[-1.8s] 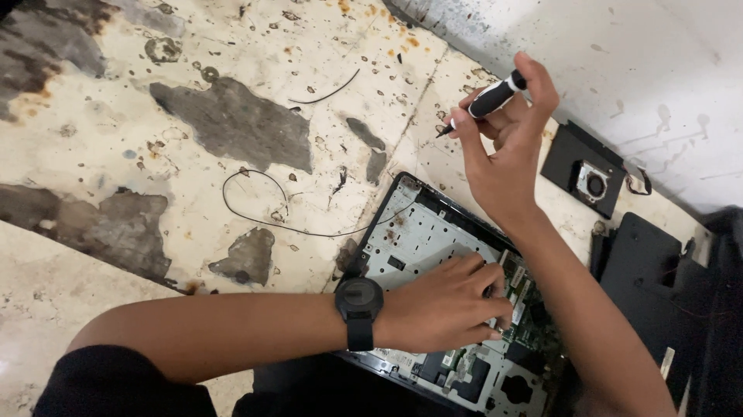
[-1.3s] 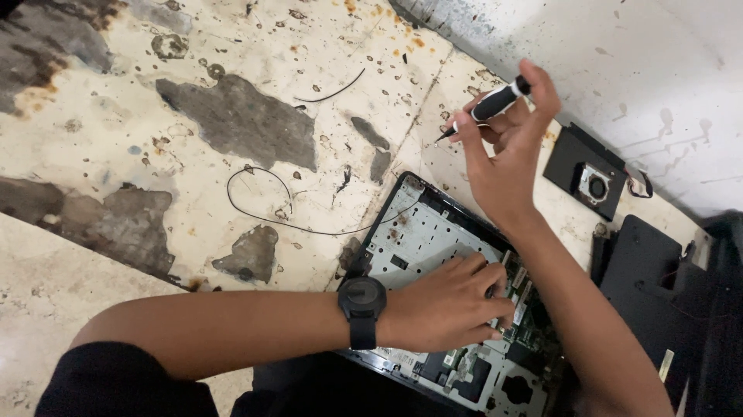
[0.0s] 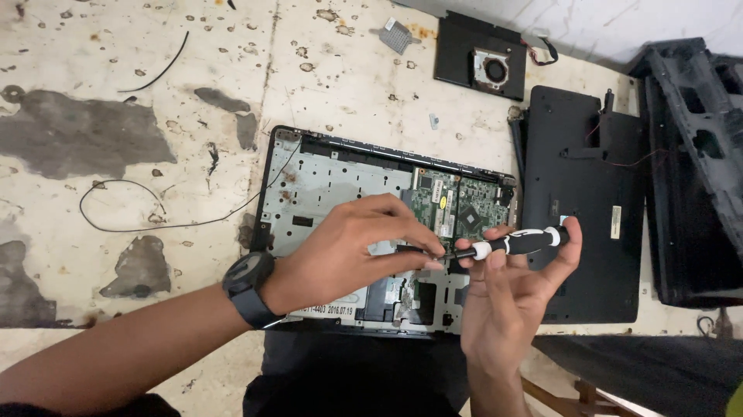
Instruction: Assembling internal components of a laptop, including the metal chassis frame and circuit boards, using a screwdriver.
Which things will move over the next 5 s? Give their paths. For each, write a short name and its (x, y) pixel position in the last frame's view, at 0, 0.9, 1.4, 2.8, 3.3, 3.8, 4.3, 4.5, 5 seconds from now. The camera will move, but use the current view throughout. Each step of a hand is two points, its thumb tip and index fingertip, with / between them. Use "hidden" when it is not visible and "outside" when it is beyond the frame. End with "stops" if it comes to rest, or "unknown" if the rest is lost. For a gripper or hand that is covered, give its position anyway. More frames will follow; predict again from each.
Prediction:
black and white screwdriver: (513, 243) (522, 279) (473, 274) (459, 143) (448, 147) (443, 145) (447, 146) (456, 145) (455, 141)
left hand: (431, 268)/(442, 250) (426, 260)/(415, 258) (414, 256)/(410, 255) (415, 289)/(429, 221) (418, 286)/(430, 223) (421, 287)/(433, 223) stops
right hand: (496, 254)/(573, 220) (503, 264)/(587, 290) (465, 285)/(519, 292) (445, 154)/(485, 116) (450, 162)/(466, 119) (429, 169)/(447, 123) (429, 168)/(454, 120) (434, 162)/(467, 115) (436, 158)/(461, 113)

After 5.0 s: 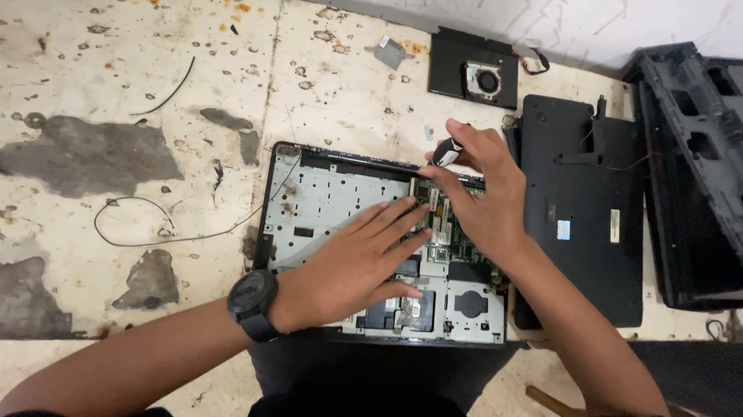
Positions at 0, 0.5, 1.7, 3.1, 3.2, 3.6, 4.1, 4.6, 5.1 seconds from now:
black and white screwdriver: (445, 153) (448, 153) (445, 159) (440, 158) (444, 159) (442, 157) (439, 155) (441, 157) (364, 59)
right hand: (428, 169)/(448, 127) (431, 168)/(457, 126) (432, 172)/(457, 133) (429, 173)/(448, 131) (426, 171)/(453, 135) (431, 171)/(450, 132) (429, 172)/(442, 129) (431, 173)/(463, 118) (353, 75)/(379, 18)

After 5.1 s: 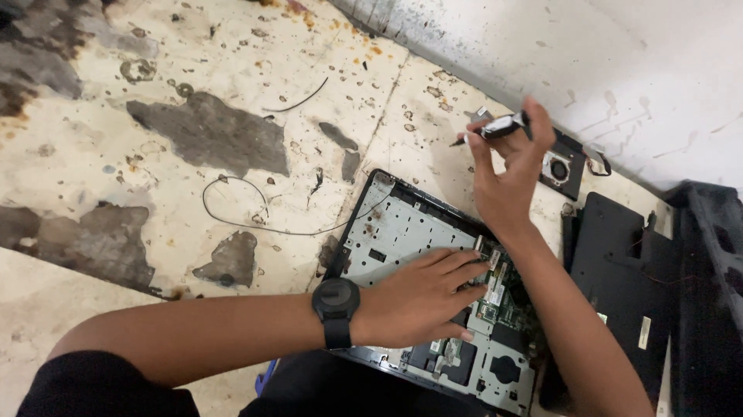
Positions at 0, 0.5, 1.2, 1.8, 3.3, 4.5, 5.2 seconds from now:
black and white screwdriver: (497, 127) (487, 121) (516, 129) (627, 343) (599, 249) (635, 317) (634, 319)
left hand: (470, 340)/(483, 290) (469, 335)/(485, 297) (469, 339)/(488, 300) (479, 335)/(502, 287) (475, 335)/(502, 287) (483, 334)/(512, 287) (529, 338)/(553, 303)
right hand: (476, 135)/(529, 103) (467, 129)/(513, 96) (494, 138)/(551, 108) (606, 337)/(689, 343) (580, 249)/(642, 234) (607, 311)/(677, 309) (604, 320)/(674, 315)

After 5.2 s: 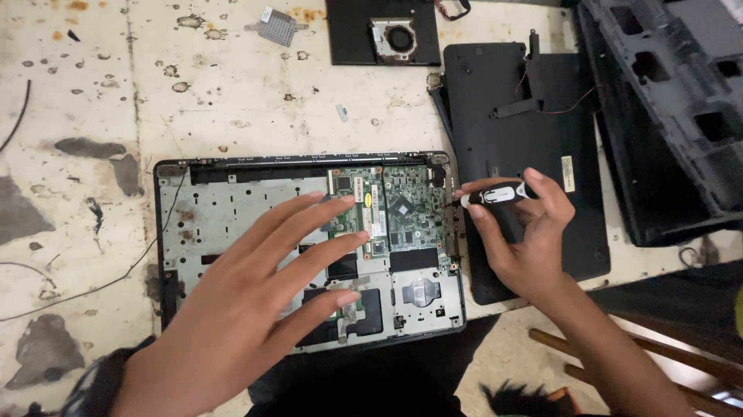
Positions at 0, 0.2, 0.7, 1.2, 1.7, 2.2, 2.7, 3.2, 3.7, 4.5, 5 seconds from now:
black and white screwdriver: (495, 196) (498, 195) (488, 199) (517, 194) (506, 192) (485, 195) (478, 192) (482, 196) (478, 195) (476, 192) (484, 191)
left hand: (349, 297)/(372, 236) (390, 293)/(403, 247) (434, 269)/(447, 204) (436, 267)/(436, 212) (434, 256)/(443, 207) (428, 257)/(439, 202) (421, 256)/(433, 199) stops
right hand: (476, 208)/(523, 176) (482, 209)/(528, 173) (477, 218)/(513, 179) (494, 205)/(557, 174) (485, 203)/(539, 170) (483, 209)/(507, 173) (464, 211)/(497, 171) (463, 219)/(511, 178) (471, 214)/(503, 170) (463, 207)/(498, 170) (467, 204)/(510, 167)

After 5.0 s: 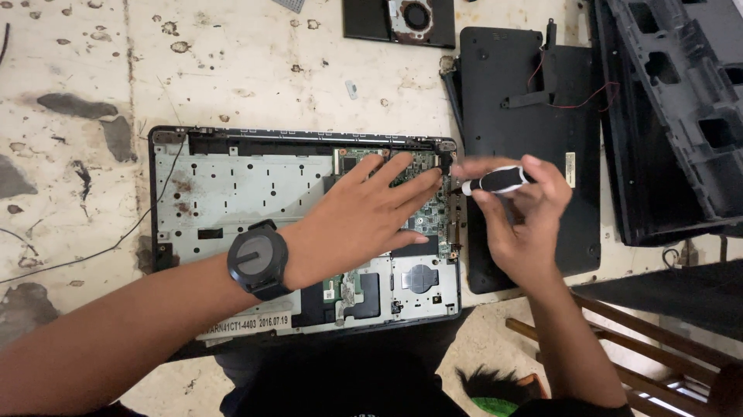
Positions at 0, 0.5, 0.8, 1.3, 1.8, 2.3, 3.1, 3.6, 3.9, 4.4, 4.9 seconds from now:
black and white screwdriver: (496, 181) (494, 178) (492, 178) (487, 177) (488, 190) (508, 160) (164, 11) (186, 6) outside (566, 183) (538, 180)
left hand: (424, 242)/(434, 184) (422, 241)/(433, 185) (424, 241)/(433, 186) (422, 241)/(432, 186) (424, 244)/(434, 187) (428, 242)/(433, 188) (431, 240)/(426, 200) (429, 240)/(429, 190) (433, 240)/(442, 204) (449, 222)/(468, 179) (439, 206)/(451, 188)
right hand: (476, 193)/(528, 158) (477, 198)/(522, 156) (475, 191)/(519, 156) (468, 197)/(514, 157) (473, 202)/(512, 179) (486, 170)/(540, 121) (162, 29)/outside (175, 18)/outside (379, 4)/outside (560, 187)/(621, 150) (533, 186)/(605, 151)

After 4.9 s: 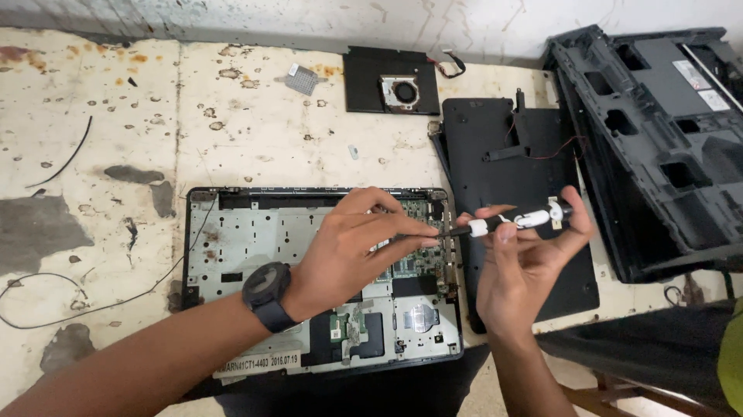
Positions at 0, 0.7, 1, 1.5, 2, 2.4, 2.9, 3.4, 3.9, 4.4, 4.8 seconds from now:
black and white screwdriver: (512, 220) (533, 289) (531, 289) (527, 285) (520, 276) (495, 272) (525, 275) (418, 280) (412, 272) (380, 284) (377, 286)
left hand: (425, 245)/(434, 229) (427, 260)/(433, 251) (426, 260)/(433, 251) (424, 256)/(434, 249) (424, 254)/(429, 249) (422, 250)/(423, 241) (429, 260)/(431, 232) (356, 276)/(375, 255) (339, 273)/(375, 254) stops
right hand: (506, 225)/(565, 194) (512, 280)/(615, 307) (509, 278)/(601, 300) (507, 276)/(599, 293) (496, 273)/(592, 284) (480, 277)/(567, 289) (500, 258)/(593, 294) (397, 278)/(446, 260) (392, 277)/(441, 253) (379, 304)/(396, 269) (382, 304)/(391, 270)

